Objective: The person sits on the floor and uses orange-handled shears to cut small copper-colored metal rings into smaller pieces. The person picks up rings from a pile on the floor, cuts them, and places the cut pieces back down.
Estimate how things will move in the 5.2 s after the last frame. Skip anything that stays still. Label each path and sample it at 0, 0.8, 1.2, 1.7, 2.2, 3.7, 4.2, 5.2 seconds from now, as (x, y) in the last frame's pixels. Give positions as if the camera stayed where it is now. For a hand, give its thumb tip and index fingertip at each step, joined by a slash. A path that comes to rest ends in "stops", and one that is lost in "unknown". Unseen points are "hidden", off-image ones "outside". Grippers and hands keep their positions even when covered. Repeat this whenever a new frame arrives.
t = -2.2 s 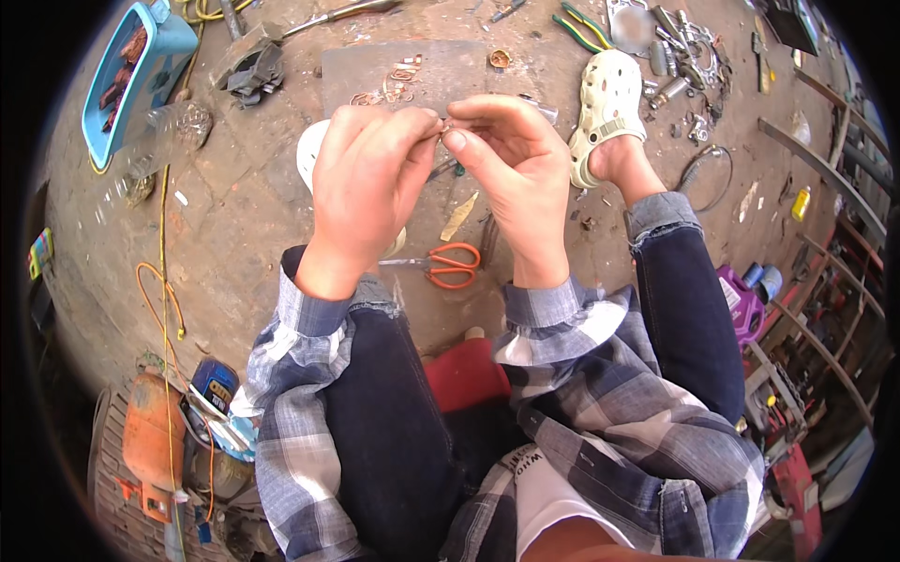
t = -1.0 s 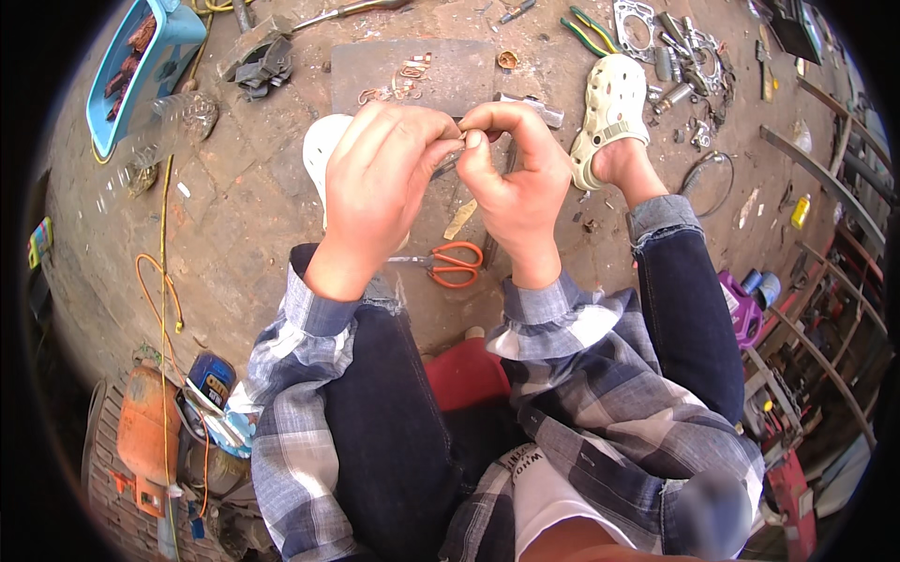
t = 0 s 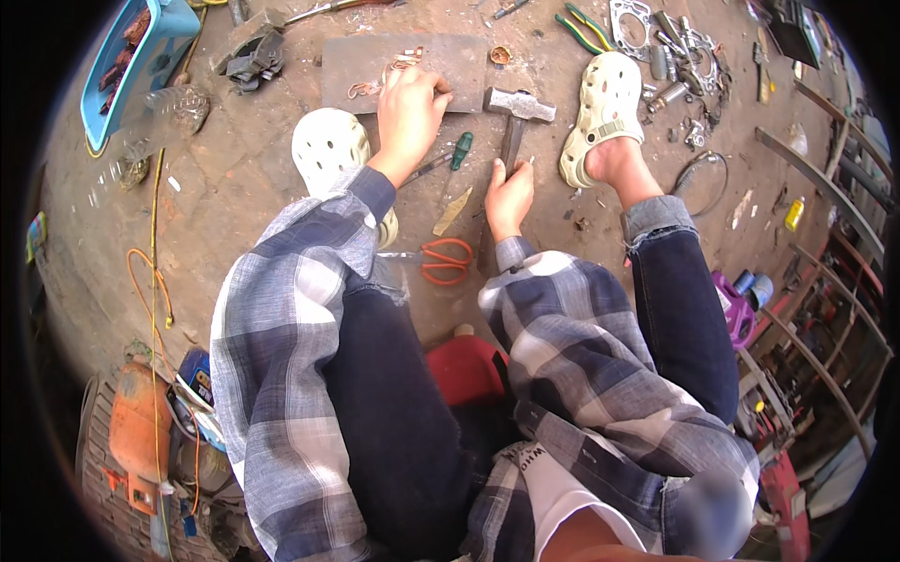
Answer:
wooden-handled hammer: (512, 143) (475, 121) (506, 119) (522, 131) (487, 128) stops
clear plastic bottle with copper scraps: (166, 117) (166, 117) (166, 117) (166, 117) (166, 117) (166, 117) (172, 119) (230, 191)
left hand: (446, 97)/(442, 92) (405, 117)/(405, 110) (412, 113)/(409, 105) (448, 99)/(445, 90) (427, 89)/(436, 84) (155, 136)/(149, 135) (175, 131)/(169, 128) (257, 196)/(251, 187)
right hand: (497, 160)/(515, 169) (491, 141)/(485, 174) (519, 143)/(506, 169) (496, 151)/(508, 144) (457, 148)/(471, 142) (419, 134)/(413, 127) (419, 134)/(412, 126) (310, 192)/(310, 194)

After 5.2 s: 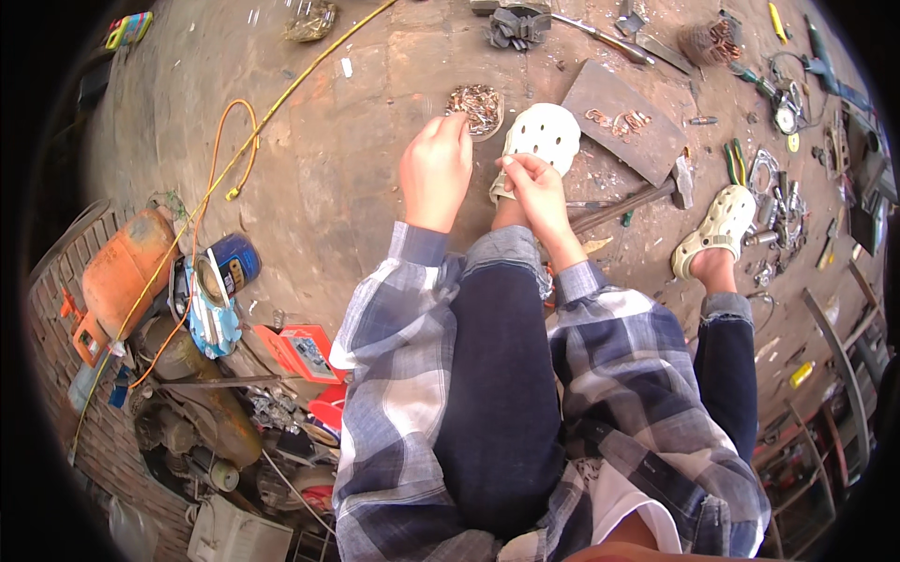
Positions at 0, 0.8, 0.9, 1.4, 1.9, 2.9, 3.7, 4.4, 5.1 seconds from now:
clear plastic bottle with copper scraps: (472, 112) (486, 109) (492, 108) (486, 116) (489, 105) (472, 110) (476, 107) (475, 107) (492, 107)
left hand: (465, 134)/(463, 122) (487, 103)/(479, 96) (493, 100)/(480, 93) (479, 101)/(481, 102) (476, 89)/(465, 99) (448, 98)/(447, 102) (457, 93)/(452, 100) (454, 91)/(453, 98) (469, 102)/(465, 104)

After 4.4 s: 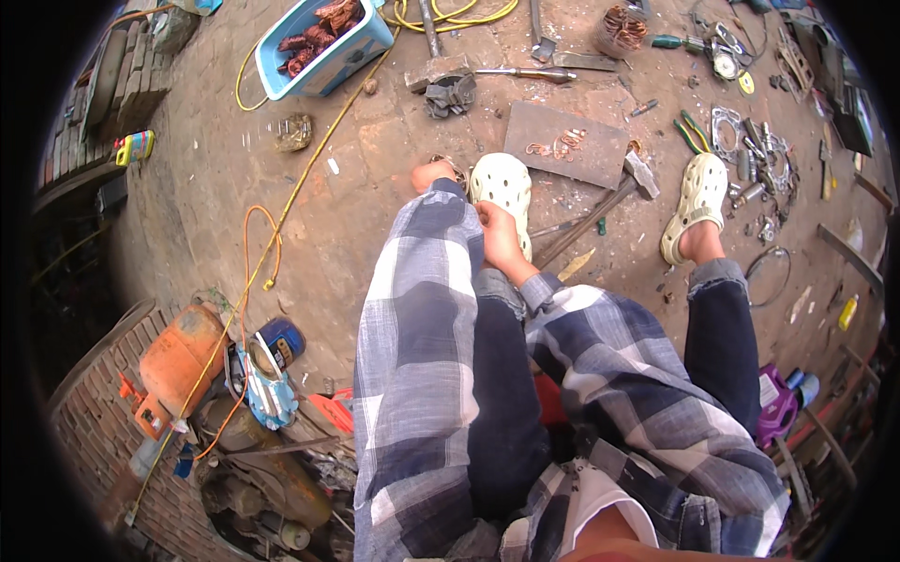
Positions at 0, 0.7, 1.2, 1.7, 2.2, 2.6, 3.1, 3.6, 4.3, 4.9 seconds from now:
clear plastic bottle with copper scraps: (450, 169) (438, 176) (438, 176) (438, 176) (435, 176) (377, 167) stops
small copper wire ring: hidden hidden hidden hidden hidden hidden hidden hidden (575, 150) (520, 157)
left hand: (434, 157)/(435, 163) (433, 171)/(431, 173) (406, 160)/(410, 148) (300, 58)/(306, 53) (394, 167)/(390, 164) (341, 179)/(344, 181) (356, 178)/(354, 182) (360, 181)/(357, 183) (363, 176)/(333, 167) (511, 167)/(513, 156)
right hand: (468, 213)/(467, 216) (463, 216)/(464, 221) (470, 212)/(470, 216) (466, 220)/(466, 223) (463, 217)/(463, 218) (548, 172)/(552, 169) (557, 162)/(564, 160) (562, 162)/(570, 159) (572, 154)/(579, 152) (525, 159)/(523, 159)

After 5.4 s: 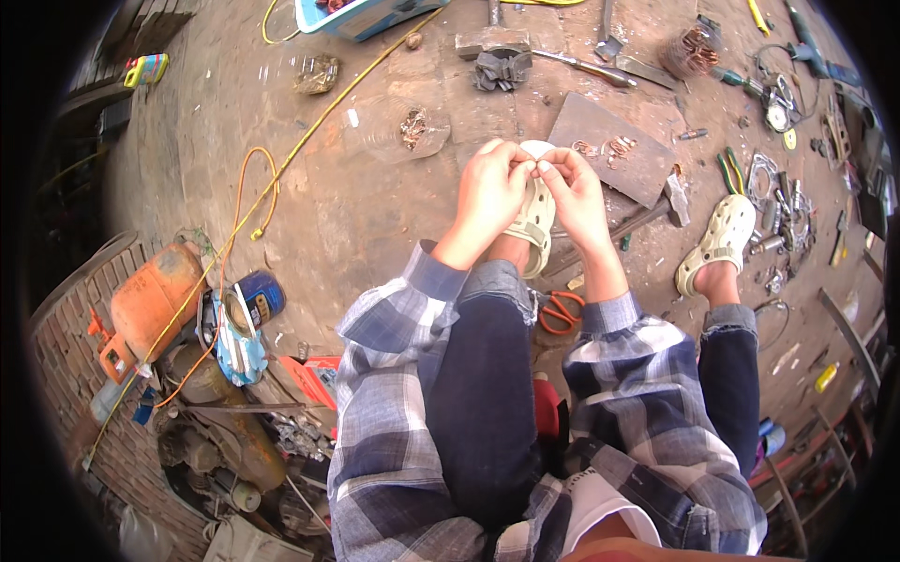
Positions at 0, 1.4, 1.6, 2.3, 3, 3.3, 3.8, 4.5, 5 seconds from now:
small copper wire ring: (537, 162) (497, 189) (504, 184) hidden hidden hidden hidden hidden hidden
left hand: (524, 163)/(522, 163) (495, 192)/(486, 191) (494, 181)/(482, 178) (388, 15)/(377, 1) outside outside outside outside (691, 44)/(688, 44)
right hand: (542, 166)/(539, 162) (498, 191)/(498, 190) (505, 184)/(505, 186) (486, 197)/(494, 193) (493, 187)/(503, 185) (493, 188)/(500, 184) (491, 187)/(499, 183) (486, 184)/(496, 185) (484, 182)/(490, 173)

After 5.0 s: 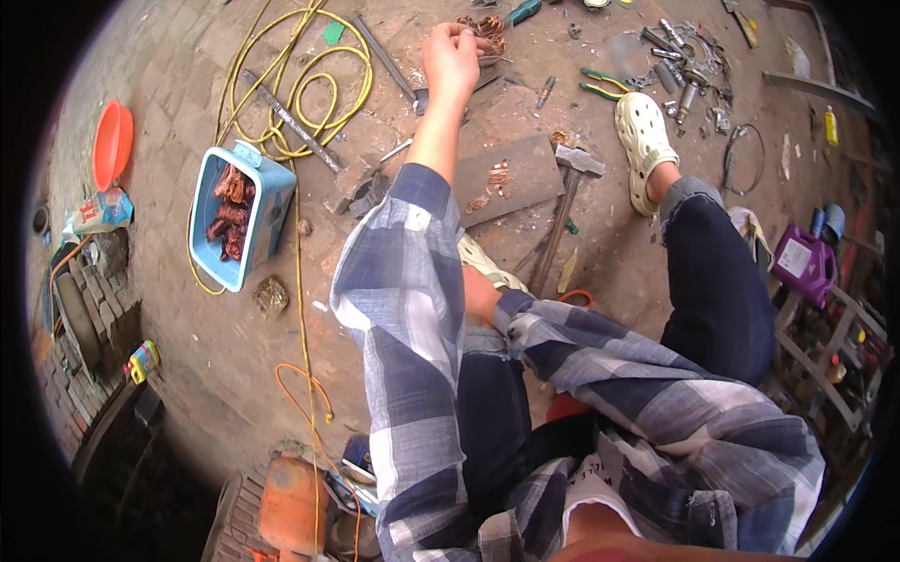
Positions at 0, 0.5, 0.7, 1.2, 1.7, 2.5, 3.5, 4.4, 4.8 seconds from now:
orange-handled shears: (571, 298) (571, 298) (571, 298) (571, 298) (571, 298) (571, 298) (584, 359) outside outside
small copper wire ring: hidden hidden (503, 186) (559, 208) (560, 232) (541, 211) hidden hidden hidden
left hand: (464, 36)/(464, 35) (459, 114)/(461, 101) (492, 190)/(486, 173) (543, 227)/(539, 208) (547, 240)/(549, 226) (537, 237)/(534, 228) (533, 544)/(518, 536) outside outside
right hand: (434, 286)/(432, 275) (446, 244)/(443, 241) (520, 189)/(510, 186) (576, 211)/(571, 198) (573, 233)/(570, 224) (555, 205)/(545, 199) (579, 363)/(590, 341) (633, 551)/(657, 546) (630, 547)/(652, 541)

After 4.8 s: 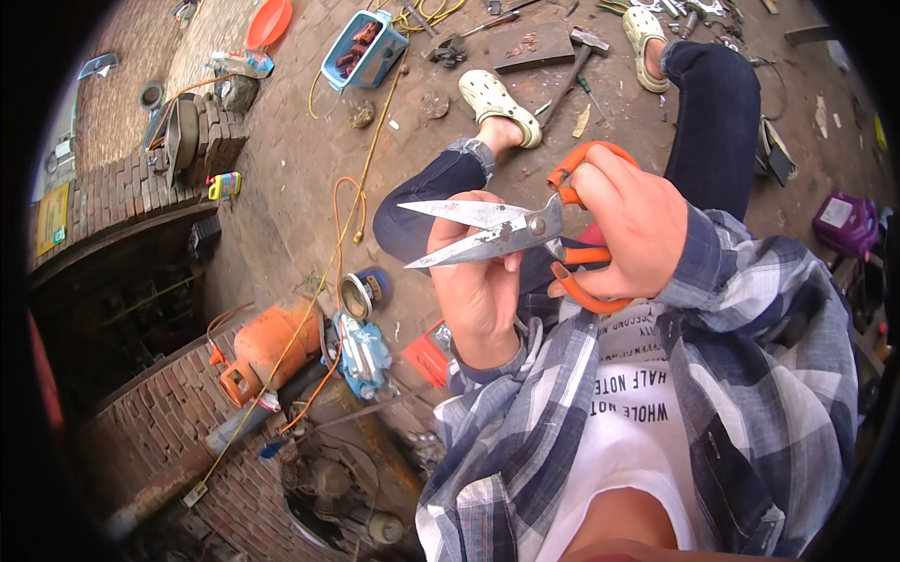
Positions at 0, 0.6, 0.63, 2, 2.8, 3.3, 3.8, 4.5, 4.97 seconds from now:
orange-handled shears: (537, 225) (546, 215) (546, 215) (580, 157) (634, 128) (645, 135) (649, 137) (644, 138) (632, 135)
small copper wire ring: hidden hidden hidden (507, 213) (569, 201) (573, 214) (581, 219) (577, 216) (571, 217)
left hand: (484, 226)/(478, 202) (476, 229)/(456, 194) (475, 230)/(454, 196) (508, 217)/(496, 207) (559, 208)/(556, 199) (556, 217)/(553, 207) (568, 225)/(560, 207) (563, 222)/(557, 204) (554, 218)/(554, 202)
right hand: (570, 279)/(584, 191) (570, 261)/(592, 180) (569, 261)/(592, 179) (569, 242)/(581, 221) (589, 187)/(583, 193) (601, 207)/(584, 209) (604, 211)/(594, 209) (600, 222)/(590, 217) (594, 222)/(585, 209)

